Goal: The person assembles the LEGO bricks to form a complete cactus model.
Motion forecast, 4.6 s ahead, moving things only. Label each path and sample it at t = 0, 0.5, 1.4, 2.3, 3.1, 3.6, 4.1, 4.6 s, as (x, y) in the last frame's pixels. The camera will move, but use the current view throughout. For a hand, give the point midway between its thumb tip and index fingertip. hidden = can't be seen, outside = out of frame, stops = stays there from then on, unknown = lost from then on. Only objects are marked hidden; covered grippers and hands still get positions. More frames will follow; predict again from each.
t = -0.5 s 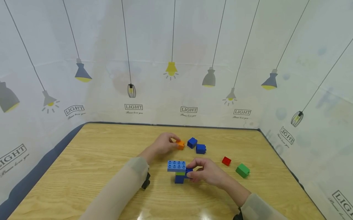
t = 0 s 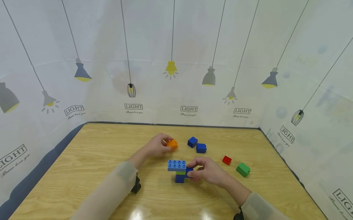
orange LEGO brick: (173, 145) (169, 143) (167, 156) (169, 160) stops
left hand: (174, 143) (171, 141) (169, 154) (173, 153) stops

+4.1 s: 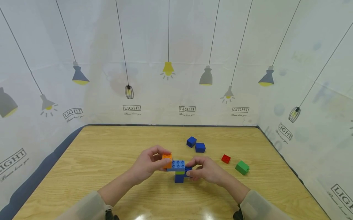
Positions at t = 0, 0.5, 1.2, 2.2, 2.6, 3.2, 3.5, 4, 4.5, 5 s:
flat red LEGO brick: (226, 159) (226, 159) (226, 159) (226, 159) (226, 159) (226, 159) (225, 159) (225, 158) (222, 153) (215, 155)
right hand: (187, 167) (187, 167) (185, 164) (185, 162) (200, 155) (219, 150) (223, 153) (221, 156) (217, 150) (213, 153)

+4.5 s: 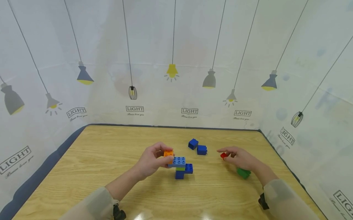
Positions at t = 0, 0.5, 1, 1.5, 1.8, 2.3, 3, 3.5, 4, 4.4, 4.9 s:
flat red LEGO brick: (224, 156) (218, 157) (208, 161) (195, 163) (193, 165) stops
right hand: (218, 153) (214, 155) (207, 159) (193, 160) (190, 162) (191, 162) (190, 163) (189, 163) (190, 163) (190, 164) (207, 155)

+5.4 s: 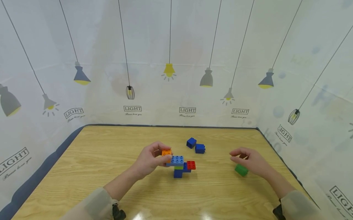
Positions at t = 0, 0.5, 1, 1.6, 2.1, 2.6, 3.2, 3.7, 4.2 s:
green LEGO brick: (242, 170) (241, 169) (242, 168) (231, 164) (220, 161) (211, 160) (200, 160) (196, 161) (196, 160)
right hand: (228, 154) (238, 162) (238, 165) (227, 161) (216, 158) (209, 157) (197, 156) (193, 157) (193, 157)

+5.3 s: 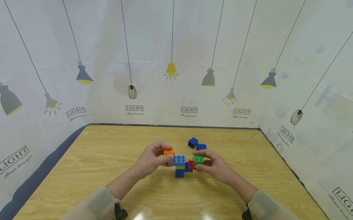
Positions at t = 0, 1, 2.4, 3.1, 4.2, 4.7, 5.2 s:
dark blue LEGO brick: (201, 147) (201, 147) (203, 149) (210, 147) (194, 146) (184, 152) (182, 154)
right hand: (194, 157) (206, 151) (204, 147) (210, 144) (194, 142) (183, 148) (180, 149)

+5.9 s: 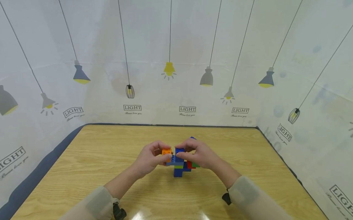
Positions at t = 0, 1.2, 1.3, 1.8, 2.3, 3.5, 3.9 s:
right hand: (178, 150) (178, 150) (178, 150) (178, 150) (179, 149) (203, 140) (200, 138)

